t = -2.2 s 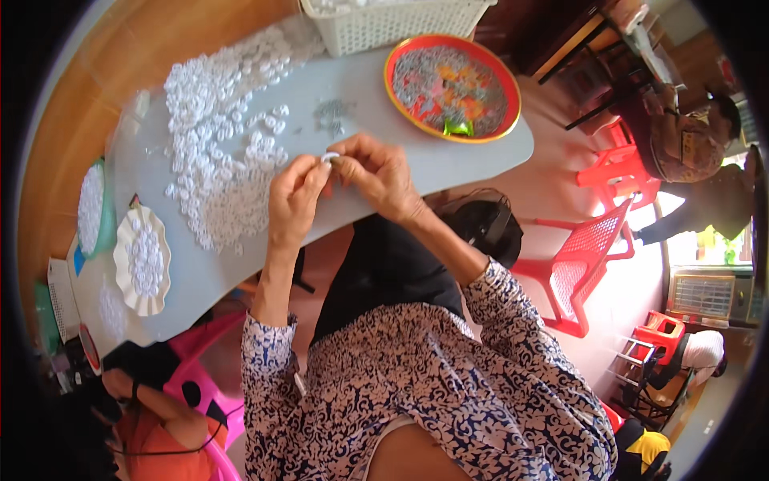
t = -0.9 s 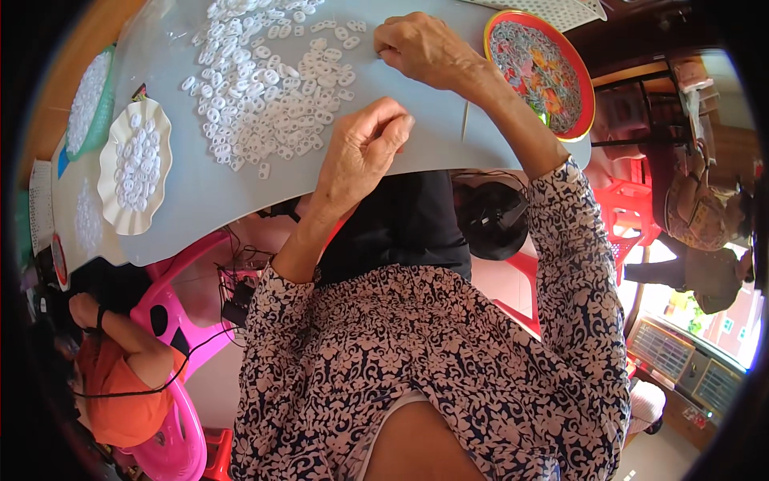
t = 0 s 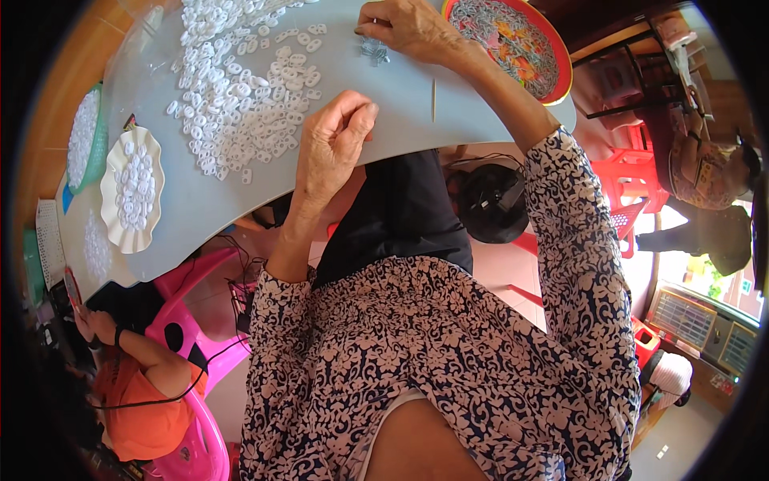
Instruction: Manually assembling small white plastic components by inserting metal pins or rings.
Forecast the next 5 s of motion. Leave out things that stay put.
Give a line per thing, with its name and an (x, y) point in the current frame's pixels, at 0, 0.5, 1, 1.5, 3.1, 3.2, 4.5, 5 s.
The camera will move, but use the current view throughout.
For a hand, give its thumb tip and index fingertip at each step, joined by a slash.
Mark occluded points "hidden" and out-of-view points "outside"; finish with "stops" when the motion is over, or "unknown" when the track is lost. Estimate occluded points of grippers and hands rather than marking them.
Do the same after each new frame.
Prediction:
white oval plastic base with holes: hidden hidden hidden hidden (351, 85) (350, 87) (361, 98) (362, 102)
left hand: (372, 106)/(370, 115) (375, 109)/(373, 117) (383, 109)/(381, 117) (382, 115)/(376, 122) (348, 86)/(357, 94) (351, 89)/(360, 98) (359, 96)/(366, 113) (364, 100)/(366, 114)
right hand: (367, 29)/(367, 26) (364, 44)/(366, 44) (338, 28)/(329, 22) (342, 22)/(335, 17) (366, 81)/(358, 82) (365, 81)/(358, 83) (368, 84)/(364, 89) (364, 89)/(365, 95)

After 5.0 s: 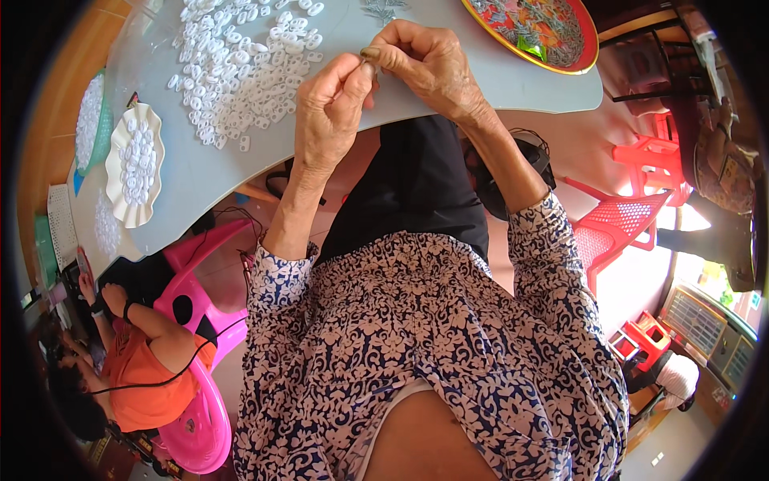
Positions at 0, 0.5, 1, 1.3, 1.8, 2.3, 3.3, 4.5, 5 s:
left hand: (370, 62)/(375, 78) (367, 65)/(374, 79) (365, 64)/(371, 79) (364, 66)/(372, 82) (364, 63)/(371, 71) (362, 63)/(372, 77) (357, 62)/(371, 73) (303, 41)/(307, 29) (314, 39)/(312, 32)

